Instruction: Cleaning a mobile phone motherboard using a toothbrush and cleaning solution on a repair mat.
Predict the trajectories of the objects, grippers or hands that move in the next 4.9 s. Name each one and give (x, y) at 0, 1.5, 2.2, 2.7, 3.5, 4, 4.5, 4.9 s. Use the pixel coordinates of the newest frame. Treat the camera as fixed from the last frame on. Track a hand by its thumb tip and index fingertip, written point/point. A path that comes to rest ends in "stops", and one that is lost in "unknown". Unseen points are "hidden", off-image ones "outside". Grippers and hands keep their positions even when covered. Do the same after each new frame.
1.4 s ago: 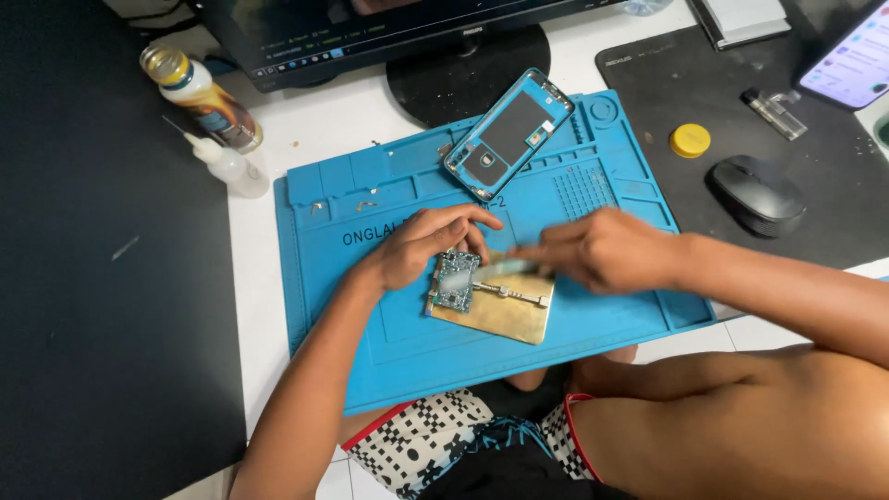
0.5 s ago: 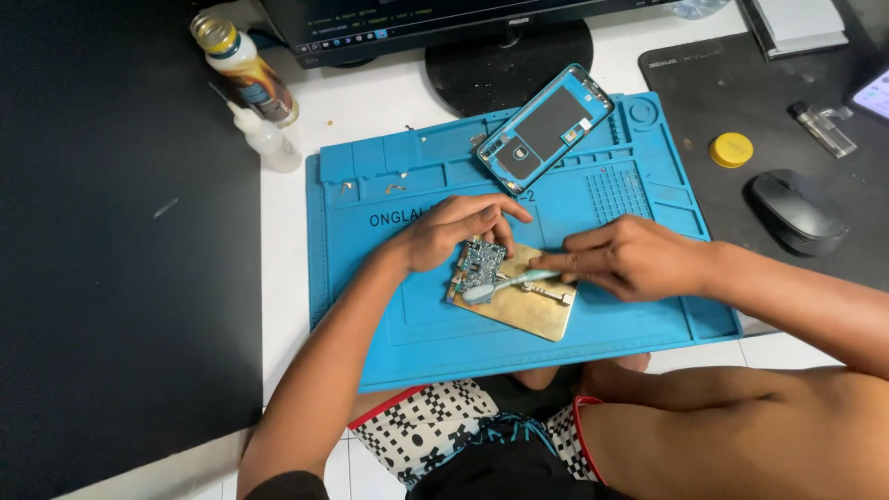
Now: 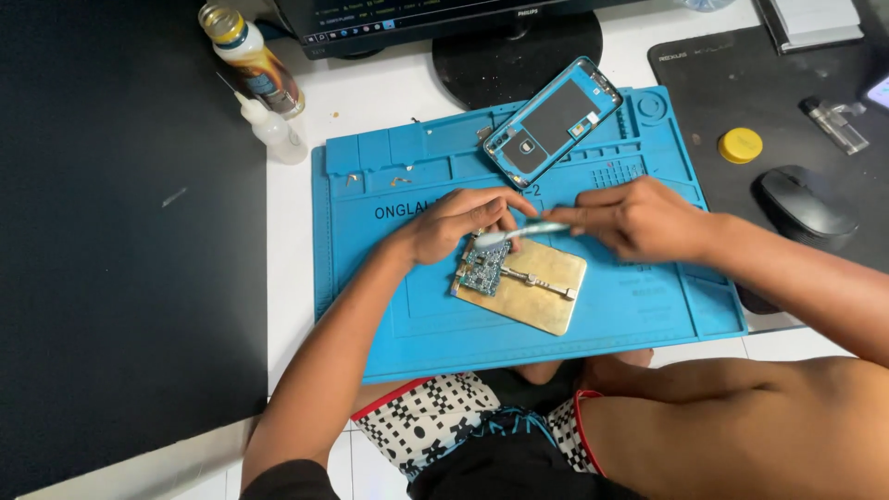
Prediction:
light green and white toothbrush: (525, 231) (513, 252) (517, 247) (509, 265) (513, 274) (529, 238) (513, 299) (514, 258)
right hand: (574, 230)/(544, 215) (565, 255)/(537, 241) (571, 252)/(542, 236) (563, 264)/(530, 248) (555, 272)/(532, 257) (576, 243)/(575, 231) (553, 287)/(538, 271) (561, 258)/(550, 242)

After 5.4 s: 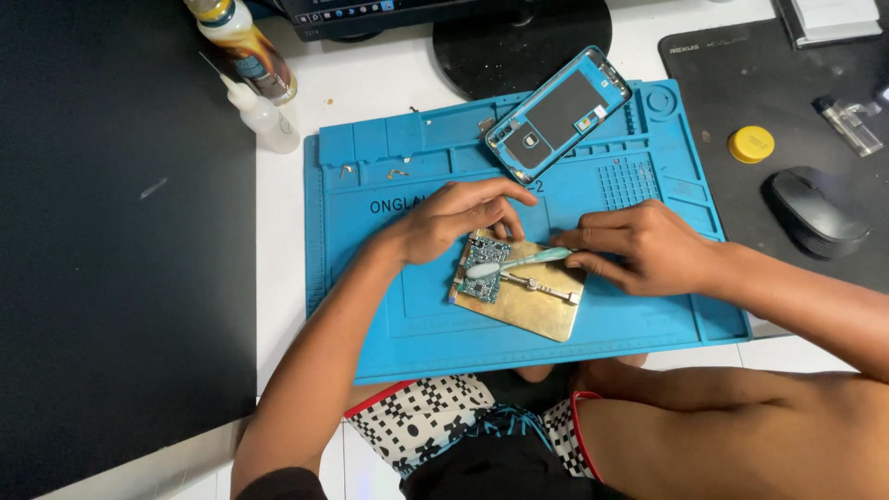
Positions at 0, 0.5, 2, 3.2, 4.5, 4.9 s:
light green and white toothbrush: (520, 261) (553, 228) (540, 231) (526, 234) (506, 278) (515, 271)
left hand: (506, 201)/(540, 207) (475, 316)/(506, 236) (497, 208)/(535, 197) (509, 189)/(549, 189) (502, 178)/(538, 178) (504, 184)/(540, 185)
right hand: (566, 255)/(559, 245) (610, 239)/(590, 217) (557, 188)/(600, 207) (548, 185)/(584, 197) (520, 229)/(551, 239) (527, 230)/(560, 235)

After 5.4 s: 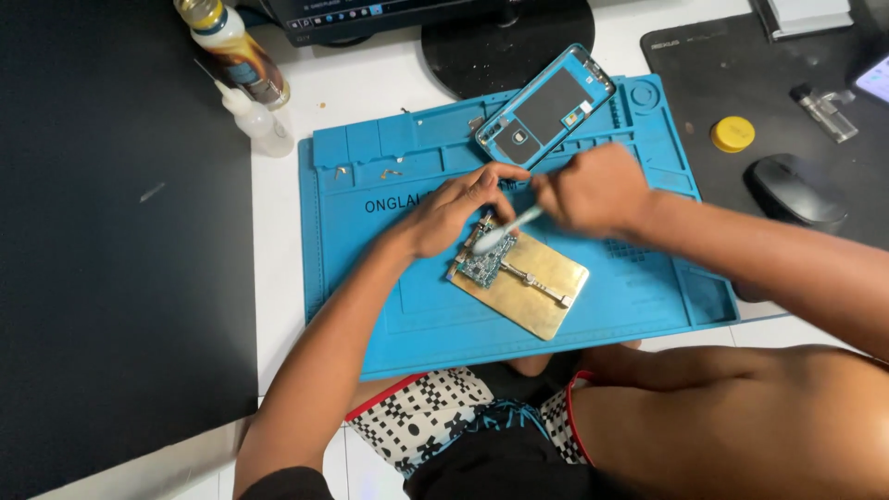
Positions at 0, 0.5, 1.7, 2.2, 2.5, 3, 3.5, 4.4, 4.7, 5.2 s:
light green and white toothbrush: (513, 225) (508, 247) (515, 236) (511, 250) (502, 259) (518, 216) (500, 272) (515, 213) (508, 218) (502, 249)
right hand: (537, 186)/(578, 203) (521, 205)/(560, 218) (537, 197)/(578, 209) (522, 210)/(564, 229) (515, 225)/(550, 234) (544, 180)/(580, 201) (519, 232)/(552, 240) (541, 179)/(578, 193) (537, 181)/(569, 198) (522, 214)/(557, 229)

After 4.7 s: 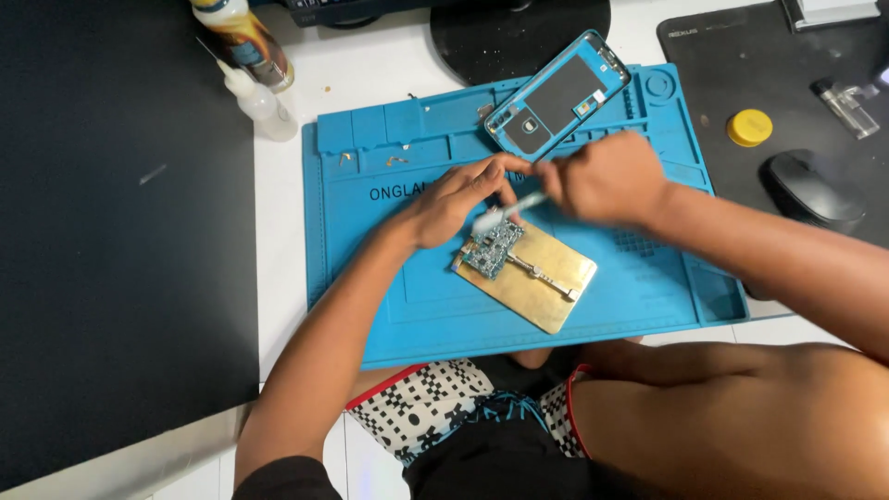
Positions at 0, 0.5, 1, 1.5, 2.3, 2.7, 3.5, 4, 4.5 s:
light green and white toothbrush: (515, 208) (509, 240) (518, 234) (509, 231) (510, 255) (517, 234) (533, 210) (510, 263) (532, 211)
right hand: (546, 170)/(578, 189) (530, 204)/(565, 221) (547, 193)/(580, 207) (540, 191)/(577, 211) (534, 214)/(570, 228) (547, 191)/(583, 210) (560, 175)/(602, 192) (532, 218)/(564, 228) (556, 171)/(591, 184)

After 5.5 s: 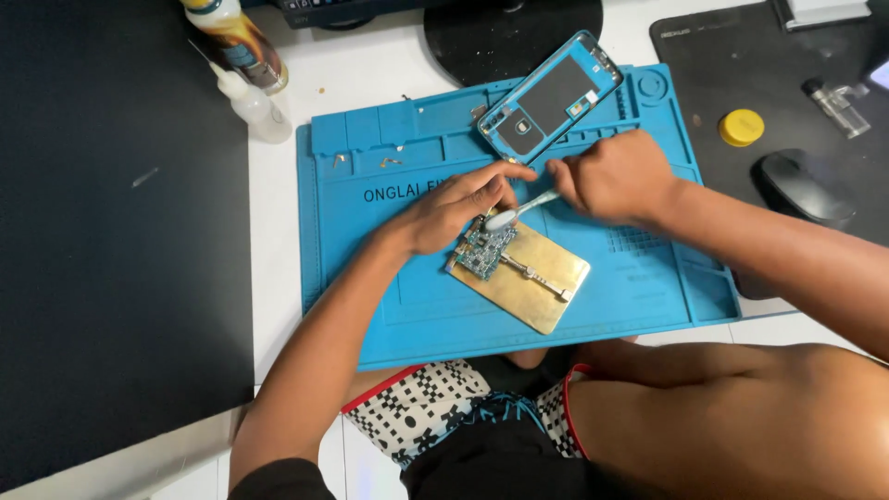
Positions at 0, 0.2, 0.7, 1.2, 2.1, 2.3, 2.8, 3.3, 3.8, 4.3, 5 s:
light green and white toothbrush: (529, 206) (509, 250) (521, 217) (504, 246) (497, 254) (515, 210) (500, 263) (514, 209) (500, 257) (512, 212) (520, 213)
right hand: (556, 168)/(592, 187) (527, 210)/(563, 224) (549, 176)/(586, 194) (522, 206)/(562, 222) (523, 214)/(554, 229) (546, 174)/(580, 188) (523, 221)/(555, 234) (543, 173)/(576, 189) (525, 219)/(561, 232) (541, 175)/(577, 191) (545, 182)/(579, 200)

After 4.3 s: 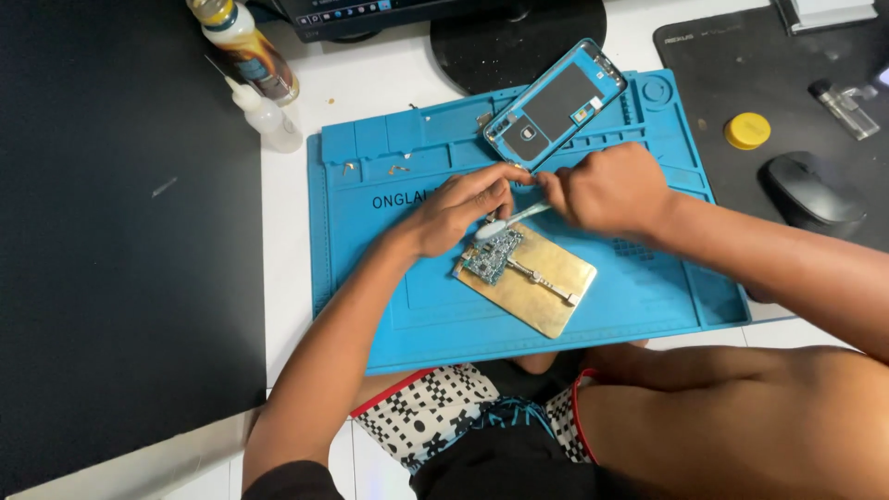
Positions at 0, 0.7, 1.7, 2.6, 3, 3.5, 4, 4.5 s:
light green and white toothbrush: (518, 217) (526, 218) (522, 212) (504, 261) (511, 258) (524, 215) (513, 250) (514, 244)
right hand: (547, 179)/(584, 195) (551, 186)/(586, 203) (552, 172)/(587, 188) (530, 223)/(560, 234) (534, 218)/(570, 229) (547, 183)/(584, 197) (537, 213)/(568, 223) (536, 204)/(570, 214)

